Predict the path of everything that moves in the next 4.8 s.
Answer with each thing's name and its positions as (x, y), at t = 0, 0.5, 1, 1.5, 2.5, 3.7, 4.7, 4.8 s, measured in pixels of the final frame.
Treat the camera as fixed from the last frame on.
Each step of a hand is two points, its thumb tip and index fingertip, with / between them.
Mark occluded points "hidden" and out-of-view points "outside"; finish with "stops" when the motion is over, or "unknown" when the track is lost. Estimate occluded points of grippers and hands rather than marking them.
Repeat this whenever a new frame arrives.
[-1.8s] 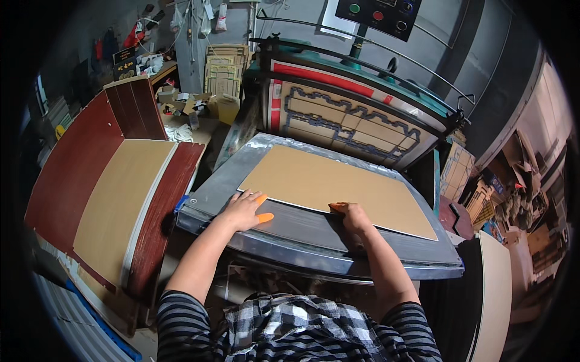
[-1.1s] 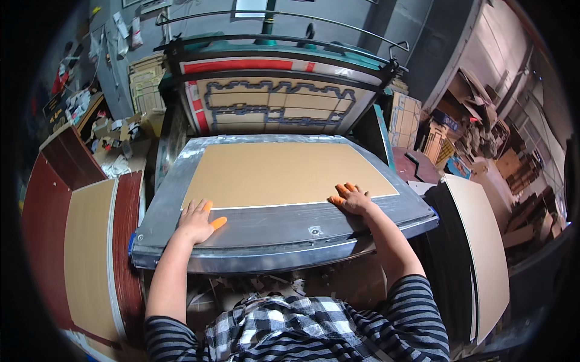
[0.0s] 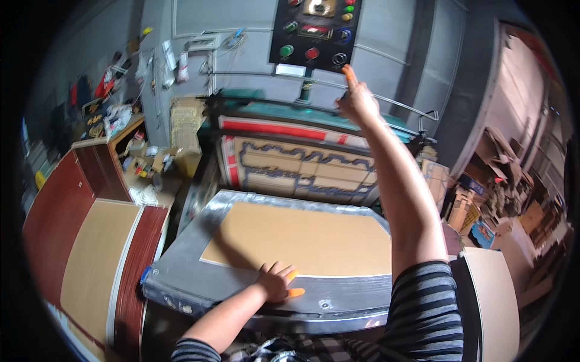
tan cardboard sheet: (304, 239) (299, 241) hidden hidden (323, 235) (66, 260) (92, 269) (92, 269)
left hand: (300, 295)/(294, 272) (305, 294)/(297, 271) (303, 158)/(298, 143) (314, 287)/(319, 277) (272, 274)/(268, 254) unknown
right hand: (339, 102)/(347, 69) (344, 92)/(344, 60) (435, 290)/(447, 265) (467, 316)/(482, 309) (404, 245)/(415, 229) (212, 258)/(191, 242) (309, 300)/(311, 287) (386, 293)/(396, 282)

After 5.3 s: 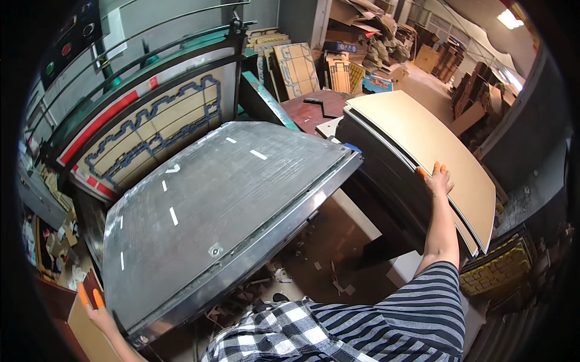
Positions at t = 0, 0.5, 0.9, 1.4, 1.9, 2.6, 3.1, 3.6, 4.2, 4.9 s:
tan cardboard sheet: (435, 149) (452, 129) (118, 220) (124, 254) (133, 228) (151, 208) (146, 207) (148, 201) hidden hidden
left hand: (92, 292)/(80, 284) (104, 253)/(95, 237) (125, 277)/(87, 267) (158, 277)/(144, 261) (148, 266)/(137, 258) (172, 268)/(154, 251) (210, 245)/(194, 228) (215, 247)/(197, 229) (122, 169)/(121, 156) (195, 257)/(187, 247)
right hand: (421, 174)/(438, 167) (453, 144)/(461, 146) (292, 186)/(285, 176) (226, 199)/(224, 199) (212, 206)/(205, 201) (226, 195)/(236, 180) (185, 152)/(190, 128) (109, 41)/(102, 27) (180, 242)/(165, 209) (293, 251)/(287, 237)

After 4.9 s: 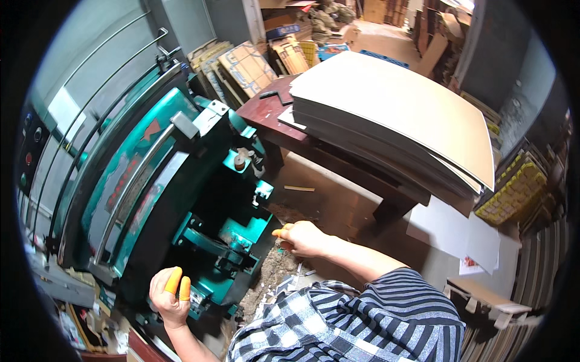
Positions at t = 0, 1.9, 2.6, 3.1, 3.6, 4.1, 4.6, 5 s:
tan cardboard sheet: hidden (142, 361) outside outside outside stops
tan cardboard sheet: (403, 107) (403, 107) (403, 107) (403, 107) (386, 97) (379, 82) (136, 243) (144, 265)
left hand: (189, 279)/(179, 272) outside outside outside outside (138, 308)/(125, 295) (125, 346)/(111, 343) outside
right hand: (284, 246)/(275, 236) (222, 254)/(205, 256) outside outside (340, 122)/(357, 97) (369, 99)/(378, 93) (204, 233)/(181, 234) (179, 257)/(170, 263)

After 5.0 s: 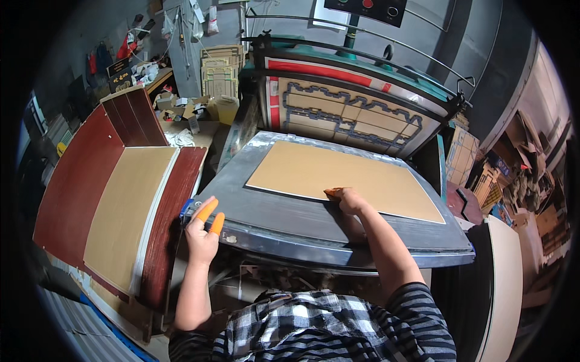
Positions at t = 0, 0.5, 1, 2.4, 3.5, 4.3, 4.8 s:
tan cardboard sheet: (343, 179) (353, 179) (382, 182) (353, 157) hidden (357, 182) (318, 243)
left hand: (221, 216)/(216, 201) (308, 211)/(301, 189) (306, 210)/(296, 191) (352, 197)/(343, 185) (324, 234)/(327, 223) (279, 189)/(271, 171) (244, 262)/(248, 239)
right hand: (346, 203)/(331, 194) (325, 201)/(329, 187) (383, 208)/(390, 204) (410, 105)/(416, 65) (478, 286)/(493, 283) (400, 208)/(410, 192) (409, 281)/(418, 265)

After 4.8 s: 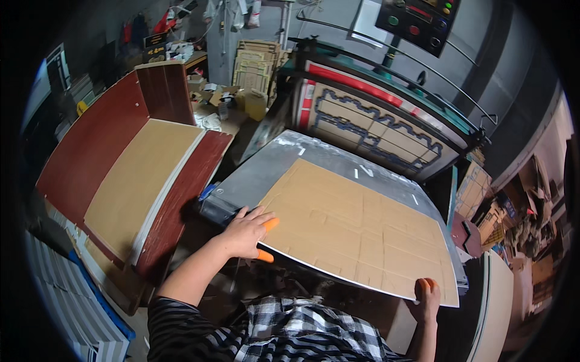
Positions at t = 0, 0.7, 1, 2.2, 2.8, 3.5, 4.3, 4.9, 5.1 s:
tan cardboard sheet: (358, 231) (111, 168) (123, 179) (141, 172) stops
tan cardboard sheet: (497, 308) (497, 308) (497, 308) (497, 308) (498, 330) (386, 193) (355, 182) (357, 190) (361, 188)
left hand: (263, 247)/(271, 225) (43, 216)/(44, 196) (110, 257)/(104, 247) (293, 195)/(290, 172) (318, 206)/(326, 191) (265, 193)/(262, 172) (301, 204)/(300, 181) (318, 210)/(308, 188) (325, 215)/(316, 191)
right hand: (411, 294)/(421, 280) (234, 164)/(216, 149) (179, 173)/(174, 164) (467, 330)/(481, 333) (487, 323)/(492, 323) (392, 228)/(391, 221) (366, 218)/(358, 206) (393, 227)/(401, 220) (387, 223)/(394, 219)

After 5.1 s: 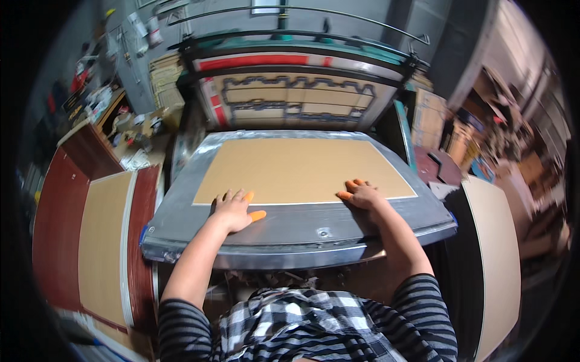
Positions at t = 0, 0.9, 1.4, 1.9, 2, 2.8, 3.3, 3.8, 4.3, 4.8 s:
tan cardboard sheet: (299, 169) (295, 167) (299, 165) hidden hidden hidden (305, 159) (295, 221) (119, 236) (90, 259)
left hand: (267, 214)/(252, 192) (315, 224)/(305, 200) (322, 205)/(312, 186) (327, 99)/(326, 85) (342, 150)/(345, 137) (301, 197)/(301, 183) (233, 178)/(220, 156) (222, 278)/(214, 247) (57, 247)/(59, 230) (118, 333)/(108, 324)
right hand: (339, 194)/(347, 186) (313, 5)/outside (341, 53)/(338, 15) (458, 233)/(469, 216) (470, 235)/(482, 226) (481, 191)/(491, 187) (381, 166)/(390, 151) (390, 265)/(396, 244) (310, 221)/(285, 209) (124, 222)/(117, 215)

